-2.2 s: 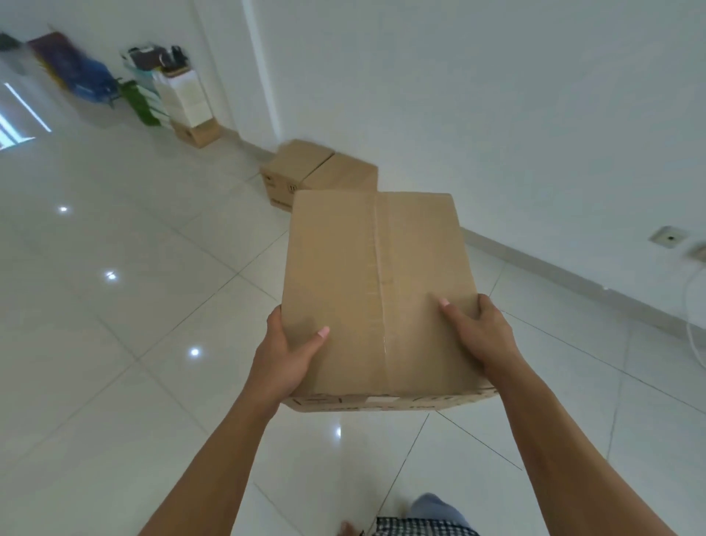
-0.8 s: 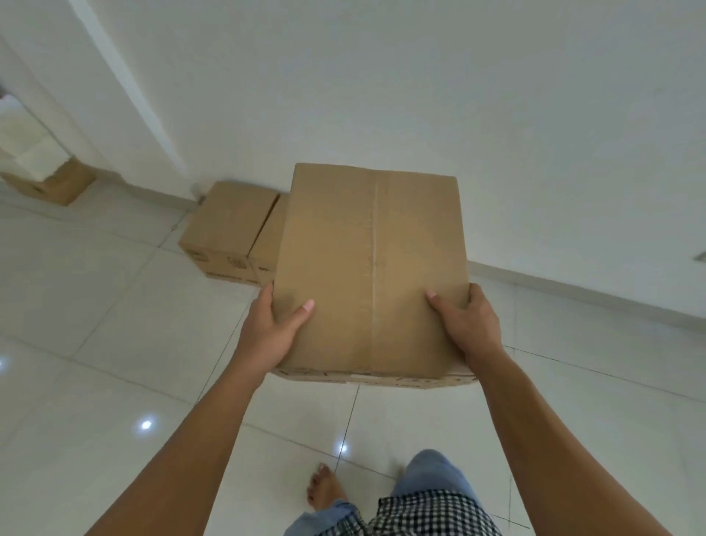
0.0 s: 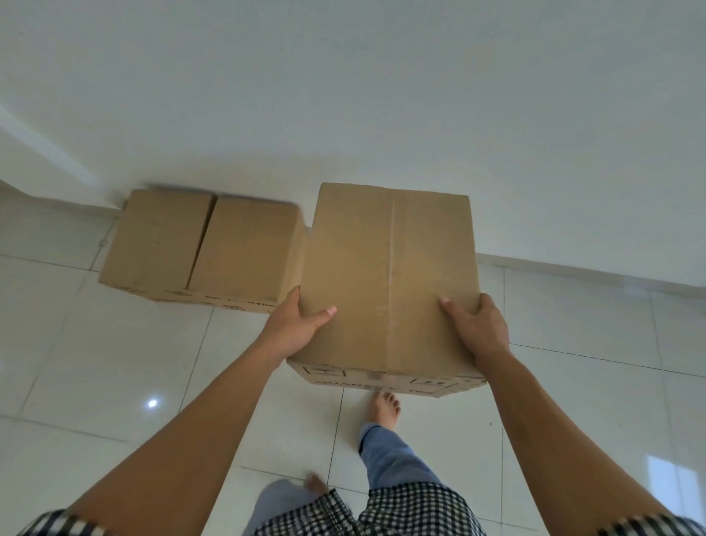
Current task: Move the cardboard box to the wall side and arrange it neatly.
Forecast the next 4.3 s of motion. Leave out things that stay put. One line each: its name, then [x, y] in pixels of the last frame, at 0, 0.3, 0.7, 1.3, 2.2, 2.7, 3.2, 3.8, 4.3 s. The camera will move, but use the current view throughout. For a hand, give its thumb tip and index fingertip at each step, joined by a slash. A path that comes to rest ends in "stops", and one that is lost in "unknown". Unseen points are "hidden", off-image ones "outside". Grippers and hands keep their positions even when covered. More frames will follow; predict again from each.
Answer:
taped brown cardboard box: [390, 283] [370, 258] [345, 254] [346, 272] [338, 259] [345, 261] [345, 261] [345, 261] hidden
left hand: [335, 303]/[314, 286] [325, 278]/[305, 268] [305, 275]/[290, 267] [321, 295]/[312, 296] [321, 286]/[299, 275] [345, 284]/[331, 260] [414, 294]/[410, 257] outside outside
right hand: [444, 295]/[463, 302] [415, 268]/[435, 273] [378, 266]/[401, 268] [383, 287]/[396, 278] [368, 291]/[384, 271] [371, 296]/[396, 272] [420, 317]/[473, 314] outside outside

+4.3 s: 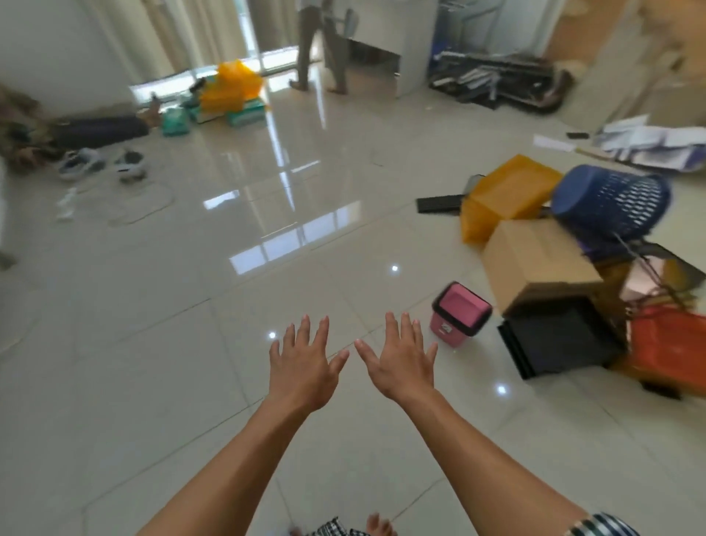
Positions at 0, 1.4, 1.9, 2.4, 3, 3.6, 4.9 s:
brown cardboard box with center seam: [537, 263] [537, 263] [537, 263] [537, 263] [537, 263] [541, 263] [519, 271]
left hand: [345, 345]/[322, 312] [494, 157]/[489, 140] [494, 123]/[493, 111] [522, 122]/[531, 116] [556, 170]/[564, 166] [530, 219]/[537, 214] [539, 236]/[559, 234]
right hand: [359, 337]/[392, 308] [505, 171]/[534, 177] [503, 132]/[527, 139] [528, 136]/[551, 150] [565, 192]/[580, 213] [547, 252]/[560, 273] [505, 258]/[496, 272]

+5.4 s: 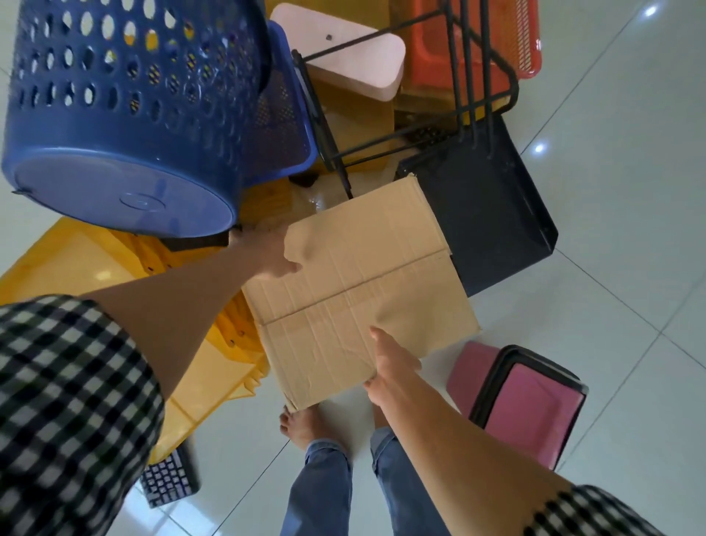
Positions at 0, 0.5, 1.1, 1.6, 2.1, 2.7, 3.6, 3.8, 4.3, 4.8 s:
brown cardboard box with center seam: [359, 290] [374, 320] [399, 359] [512, 461] hidden hidden hidden hidden hidden hidden
left hand: [299, 266]/[281, 218] [322, 282]/[293, 253] [333, 327]/[298, 283] [370, 514]/[298, 432] unknown
right hand: [364, 326]/[374, 346] [400, 360]/[413, 381] [443, 405]/[471, 443] outside unknown

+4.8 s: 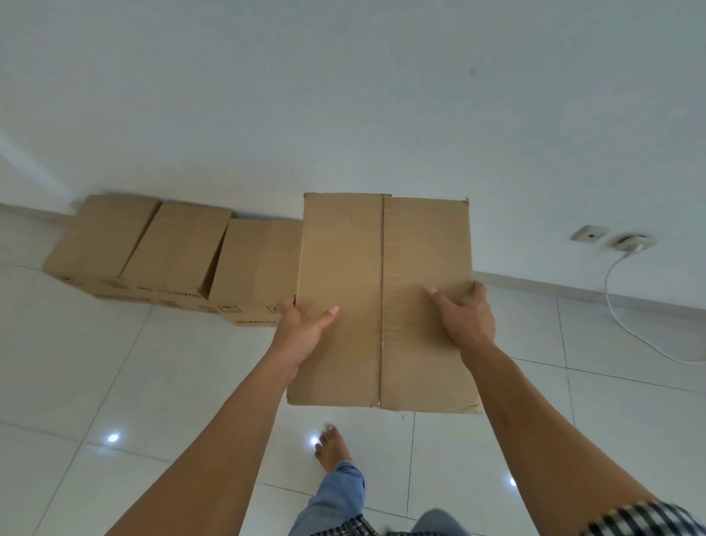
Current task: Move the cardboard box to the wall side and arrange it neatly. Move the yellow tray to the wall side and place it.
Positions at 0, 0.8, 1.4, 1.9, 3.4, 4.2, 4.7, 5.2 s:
brown cardboard box with center seam: [383, 302] [395, 257] [364, 275] [349, 277] [339, 262] [339, 262] [339, 262] hidden
left hand: [335, 305]/[296, 292] [361, 261]/[342, 260] [342, 281]/[324, 280] [330, 291]/[316, 284] [322, 277]/[303, 267] [249, 284]/[220, 293] [263, 436]/[225, 475] outside
right hand: [431, 285]/[470, 281] [426, 249]/[454, 249] [389, 273]/[408, 273] [371, 285]/[390, 279] [349, 265]/[364, 247] [282, 258]/[287, 229] [268, 388]/[246, 348] outside

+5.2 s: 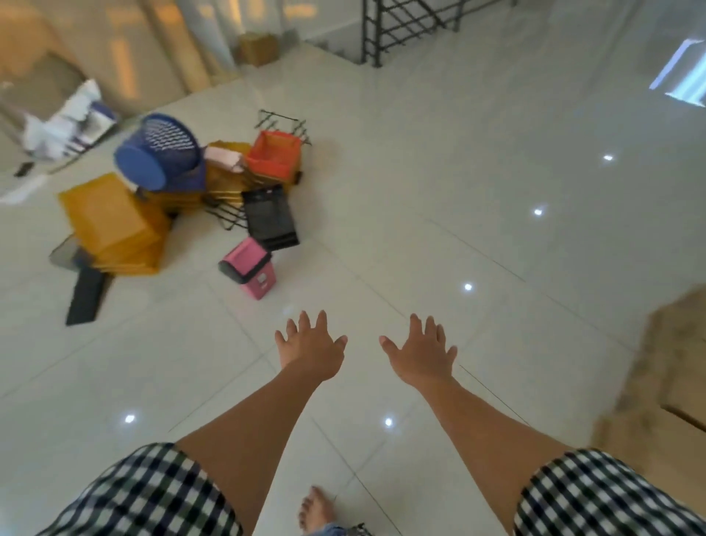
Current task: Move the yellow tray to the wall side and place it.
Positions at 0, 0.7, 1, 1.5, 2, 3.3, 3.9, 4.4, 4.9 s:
yellow plastic tray: [105, 212] [105, 212] [105, 212] [105, 212] [105, 212] [105, 212] [104, 210] [123, 224] [112, 221]
left hand: [343, 332]/[320, 308] [148, 293]/[120, 286] [116, 246]/[86, 244] [64, 219]/[35, 221] [19, 179]/outside [20, 173]/[10, 175] [68, 212]/[58, 218] [87, 230]/[87, 238] [73, 227]/[76, 237]
right hand: [383, 335]/[416, 315] [185, 281]/[212, 252] [159, 240]/[180, 219] [117, 205]/[134, 182] [77, 169]/[99, 152] [63, 161]/[86, 152] [111, 198]/[130, 193] [135, 209]/[141, 211] [130, 201]/[127, 203]

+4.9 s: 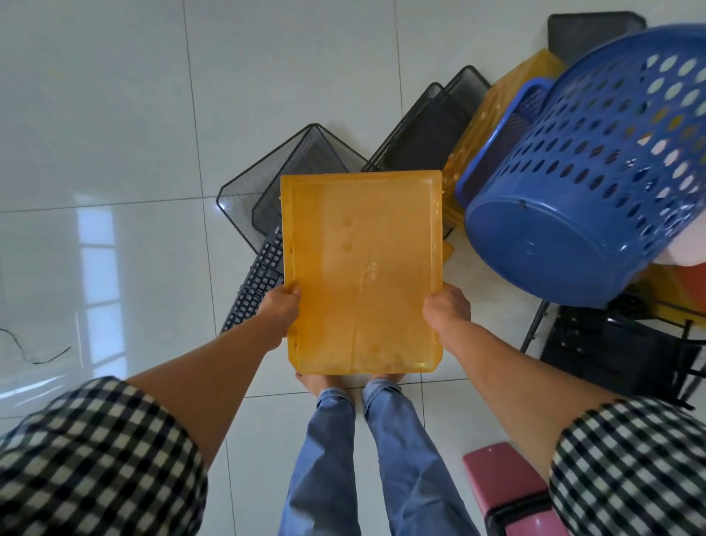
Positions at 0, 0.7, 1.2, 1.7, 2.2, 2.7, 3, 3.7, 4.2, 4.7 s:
yellow plastic tray: [363, 272] [374, 285] [463, 247] [672, 385] outside outside outside outside outside outside
left hand: [295, 285]/[288, 286] [263, 315]/[265, 315] [243, 249]/[256, 241] [512, 244]/[429, 179] outside outside outside outside outside outside
right hand: [435, 297]/[426, 299] [494, 324]/[476, 324] outside/[694, 404] outside outside outside outside outside outside outside

